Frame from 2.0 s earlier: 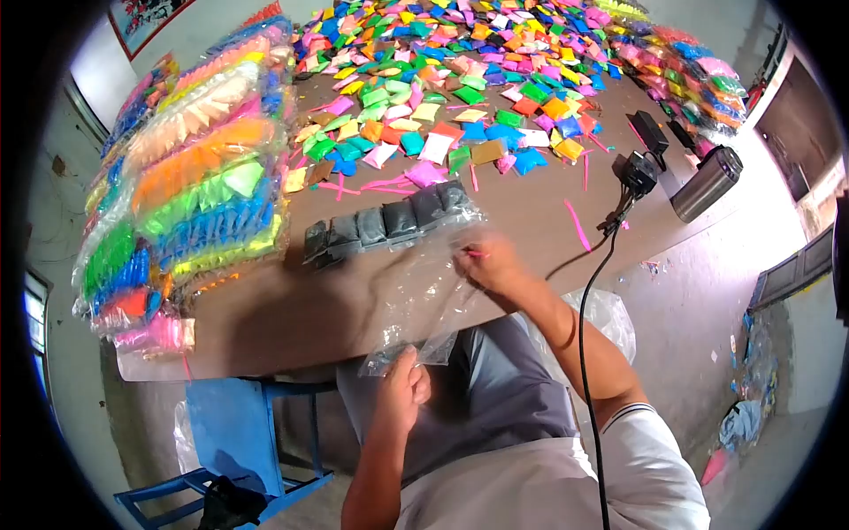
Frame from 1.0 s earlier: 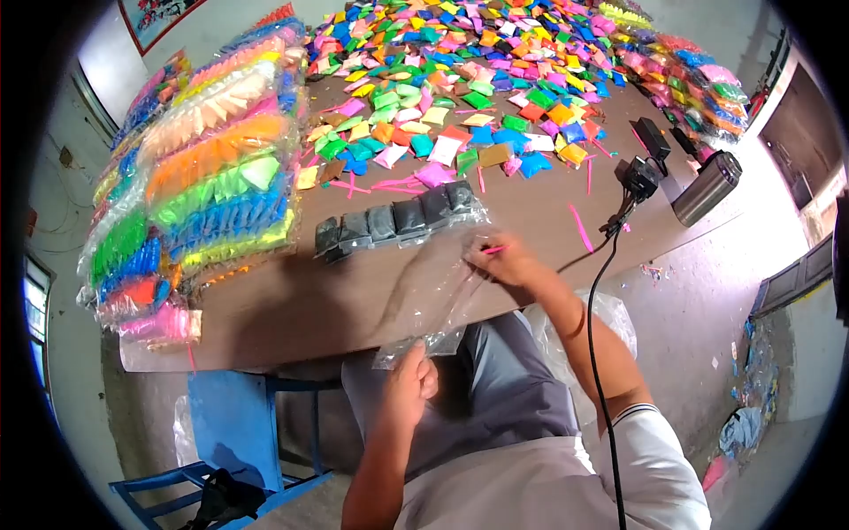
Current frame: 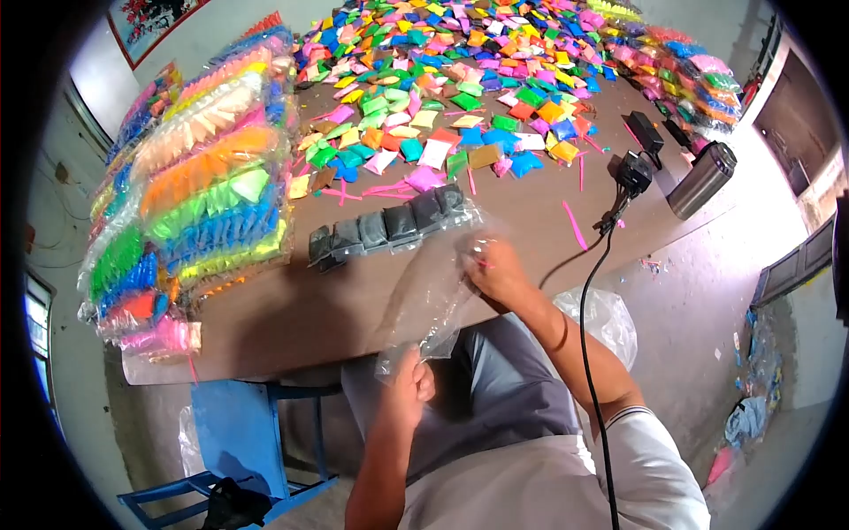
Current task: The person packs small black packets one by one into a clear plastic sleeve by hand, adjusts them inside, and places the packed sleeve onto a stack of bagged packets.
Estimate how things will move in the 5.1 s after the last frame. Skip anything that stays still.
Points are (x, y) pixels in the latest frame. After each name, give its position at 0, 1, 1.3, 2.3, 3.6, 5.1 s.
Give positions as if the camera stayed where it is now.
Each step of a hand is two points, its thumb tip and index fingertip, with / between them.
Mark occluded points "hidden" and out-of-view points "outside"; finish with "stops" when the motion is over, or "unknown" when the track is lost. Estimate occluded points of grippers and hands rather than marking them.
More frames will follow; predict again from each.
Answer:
clear plastic sleeve: (430, 297) (417, 294) (414, 296) (414, 296) (414, 282) (398, 283)
pink plastic strip: (482, 262) (542, 207) (546, 214) stops
left hand: (414, 344)/(410, 374) (404, 353)/(399, 383) (409, 355)/(402, 388) (335, 312)/(342, 346) (342, 295)/(350, 312) (339, 313)/(345, 317)
right hand: (460, 255)/(468, 255) (554, 222)/(547, 228) (477, 271)/(481, 291) (469, 359)/(462, 386) (378, 335)/(369, 318) (420, 314)/(430, 282)

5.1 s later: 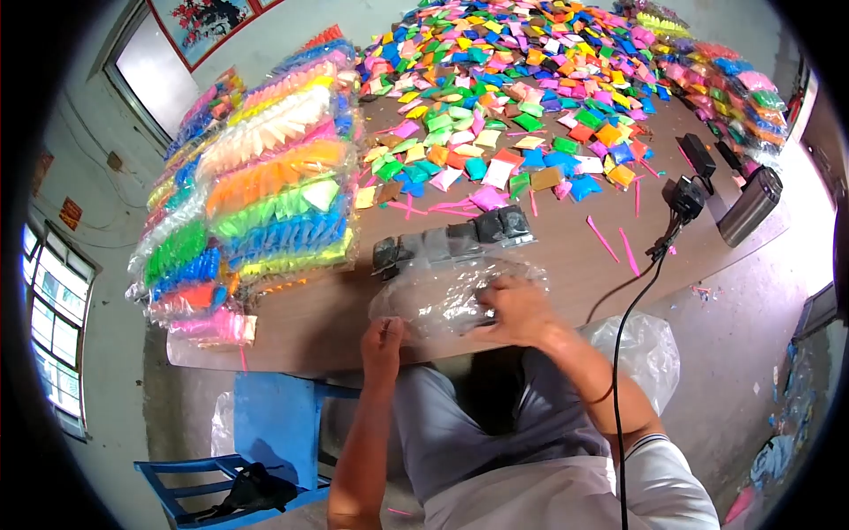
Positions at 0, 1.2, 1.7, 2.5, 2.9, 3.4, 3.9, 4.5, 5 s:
clear plastic sleeve: (458, 297) (472, 299) (472, 301) (476, 300) (454, 310) (471, 305) stops
bunch of black packets: (513, 223) (513, 223) (517, 224) (559, 242) (476, 297) (432, 314) (430, 322) (429, 324) (425, 332)
left hand: (399, 320)/(404, 325) (393, 333)/(400, 338) (391, 329)/(401, 336) (401, 331)/(407, 338) (401, 329)/(408, 339) (407, 329)/(407, 332) (413, 332)/(413, 338) (408, 331)/(409, 339) (405, 329)/(408, 338)
right hand: (476, 328)/(489, 299) (540, 214)/(524, 194) (530, 251)/(510, 212) (589, 238)/(567, 238) (480, 301)/(489, 286) (431, 326)/(447, 304) (427, 334)/(437, 304) (425, 340)/(433, 311) (434, 350)/(426, 322)

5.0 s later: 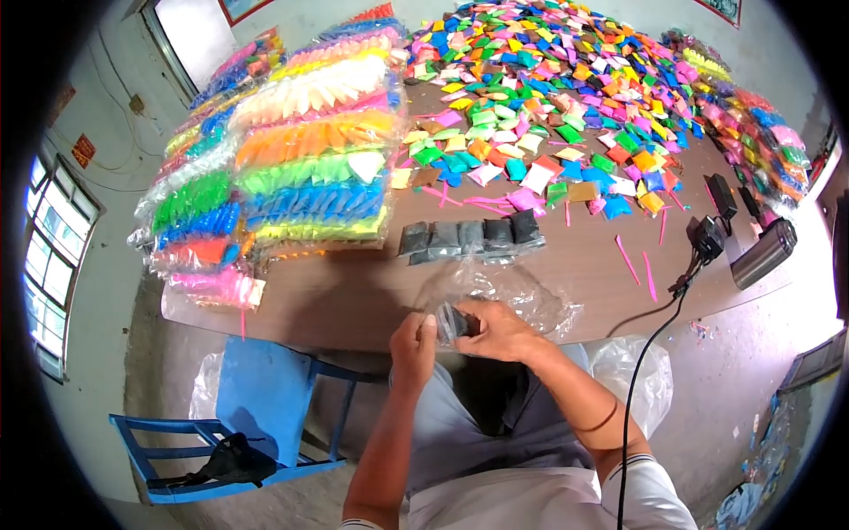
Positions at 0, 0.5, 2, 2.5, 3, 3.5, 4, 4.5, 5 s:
bunch of black packets: (454, 323) (447, 318) (447, 325) (450, 327) (450, 326) (441, 327) stops
bunch of black packets: (525, 231) (525, 231) (525, 231) (524, 231) (600, 230) (476, 314) (464, 317) stops
right hand: (460, 343)/(455, 313) (455, 335)/(445, 299) (566, 224)/(565, 203) (536, 257)/(526, 219) (603, 243)/(596, 240) (471, 326)/(489, 311) (472, 340)/(476, 298) (470, 347)/(474, 308) (474, 340)/(476, 304)

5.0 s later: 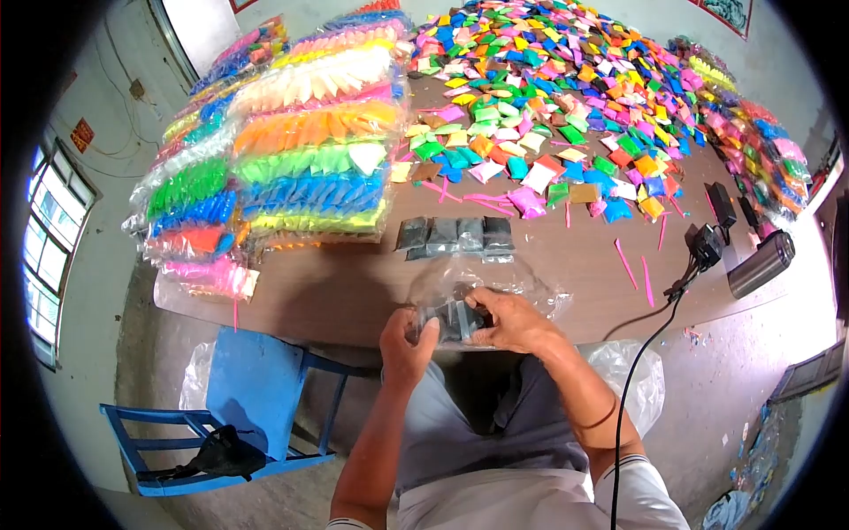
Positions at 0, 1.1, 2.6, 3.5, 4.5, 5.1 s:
bunch of black packets: (497, 235) (497, 235) (500, 233) (575, 202) (494, 320) (497, 318)
right hand: (470, 339)/(474, 302) (488, 334)/(469, 302) (513, 248)/(507, 218) (567, 210)/(574, 193) (511, 307)/(514, 306) (531, 198)/(534, 185)

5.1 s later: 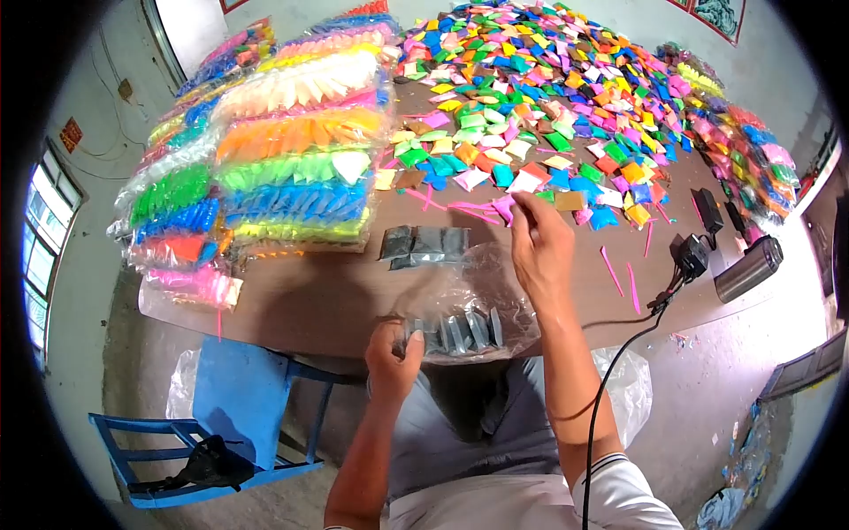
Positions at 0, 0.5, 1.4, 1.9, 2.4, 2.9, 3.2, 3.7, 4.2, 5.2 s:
clear plastic sleeve: (467, 305) (461, 313) (475, 306) (464, 307) (463, 307) (470, 307) (465, 313) (453, 322) (459, 320) (468, 311)
bunch of black packets: (454, 244) (449, 246) (531, 210) (511, 323) (510, 328) (513, 328) (511, 329) hidden hidden (510, 328)
bunch of black packets: (426, 244) (426, 244) (426, 244) (426, 244) (426, 244) (426, 244) (426, 244) (422, 246) (424, 248) (547, 304)
right hand: (518, 209)/(521, 196) (456, 266)/(445, 225) (512, 224)/(525, 190) (508, 325)/(527, 311) (522, 309)/(526, 310) (535, 292)/(541, 308) (470, 238)/(475, 215) (428, 264)/(425, 223) (434, 267)/(437, 223) (541, 317)/(557, 305)

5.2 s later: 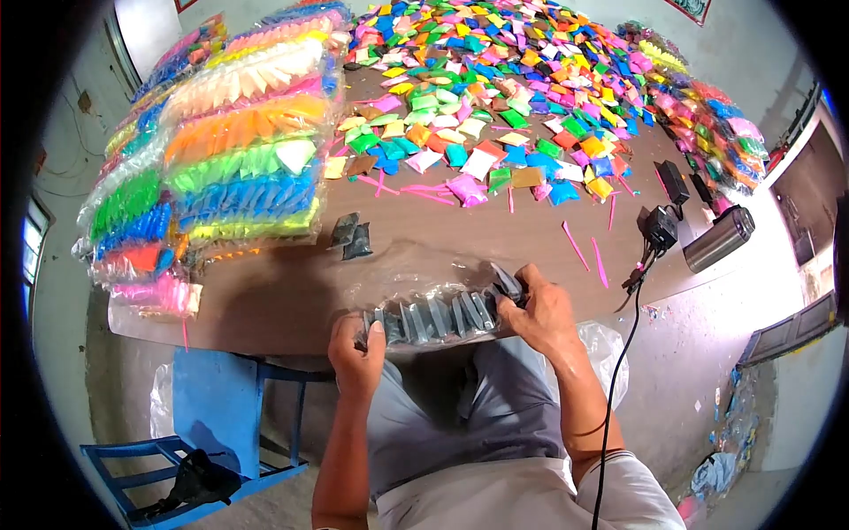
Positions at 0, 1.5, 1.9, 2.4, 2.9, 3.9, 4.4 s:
bunch of black packets: (508, 284) (511, 288) (513, 290) (537, 276) (578, 282) (555, 285) (529, 338)
left hand: (372, 325)/(366, 323) (373, 328)/(367, 322) (374, 328)/(367, 322) (371, 328)/(363, 318) (371, 322)/(365, 316) (365, 310)/(360, 316) (363, 302)/(361, 313)
right hand: (503, 298)/(519, 284) (521, 269)/(527, 277) (523, 264)/(535, 288) (559, 265)/(547, 265) (588, 294)/(583, 280) (568, 292)/(562, 274) (542, 345)/(526, 325)

